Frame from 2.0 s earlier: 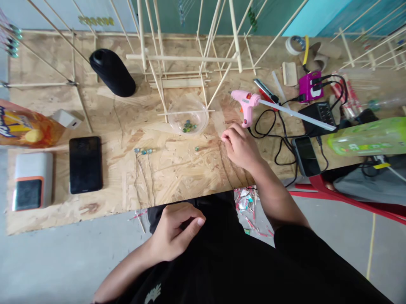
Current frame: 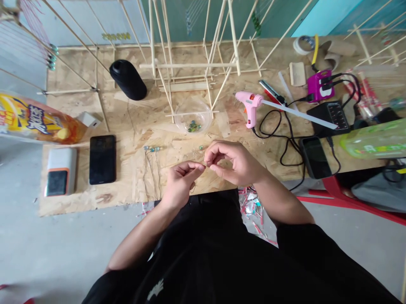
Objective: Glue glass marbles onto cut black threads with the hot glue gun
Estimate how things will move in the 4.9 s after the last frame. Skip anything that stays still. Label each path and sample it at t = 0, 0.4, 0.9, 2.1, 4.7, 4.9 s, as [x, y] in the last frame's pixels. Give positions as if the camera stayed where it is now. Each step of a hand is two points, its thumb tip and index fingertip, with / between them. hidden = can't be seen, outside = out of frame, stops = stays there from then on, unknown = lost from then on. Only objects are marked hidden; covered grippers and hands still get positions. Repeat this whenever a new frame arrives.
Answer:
cut black thread: [206, 166] [203, 170] [190, 165] [194, 148] [192, 151] [191, 150]
left hand: [209, 166]/[204, 170] [207, 168]/[202, 172] [193, 164]/[191, 167] [196, 145]/[198, 145] [197, 147]/[198, 149] [197, 147]/[198, 149]
right hand: [208, 169]/[207, 165] [201, 171]/[200, 172] [204, 149]/[204, 153] [199, 147]/[197, 145] [249, 165]/[257, 179] [248, 125]/[260, 128]

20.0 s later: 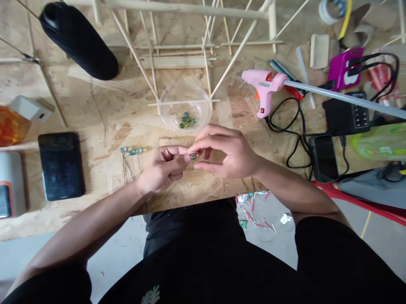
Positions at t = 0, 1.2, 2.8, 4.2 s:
green glass marble: [193, 156] [254, 179] [166, 198] hidden
cut black thread: hidden [214, 175] [156, 206] [181, 184]
left hand: [194, 158]/[194, 162] [180, 172]/[184, 169] [158, 203]/[152, 209] [164, 189]/[175, 193]
right hand: [195, 164]/[190, 157] [246, 181]/[255, 181] [186, 200]/[183, 183] [201, 190]/[199, 192]

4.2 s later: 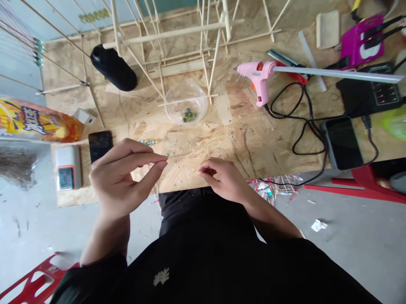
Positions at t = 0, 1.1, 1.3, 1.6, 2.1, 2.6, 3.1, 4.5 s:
green glass marble: hidden [176, 168] [172, 168] [167, 172] [168, 156] [159, 143] stops
cut black thread: [174, 156] [165, 168] [162, 168] [156, 171] [152, 169] [157, 160] [159, 163] [162, 170]
left hand: [164, 161]/[168, 159] [152, 168]/[154, 167] [149, 167]/[150, 169] [143, 169]/[142, 172] [137, 177]/[137, 178] [153, 177]/[156, 175] [161, 180]/[162, 179] [165, 193]/[166, 192]
right hand: [201, 173]/[200, 175] [174, 175]/[169, 162] [172, 174]/[169, 164] [168, 176]/[169, 165] [171, 159]/[162, 155] [164, 144]/[154, 141] stops

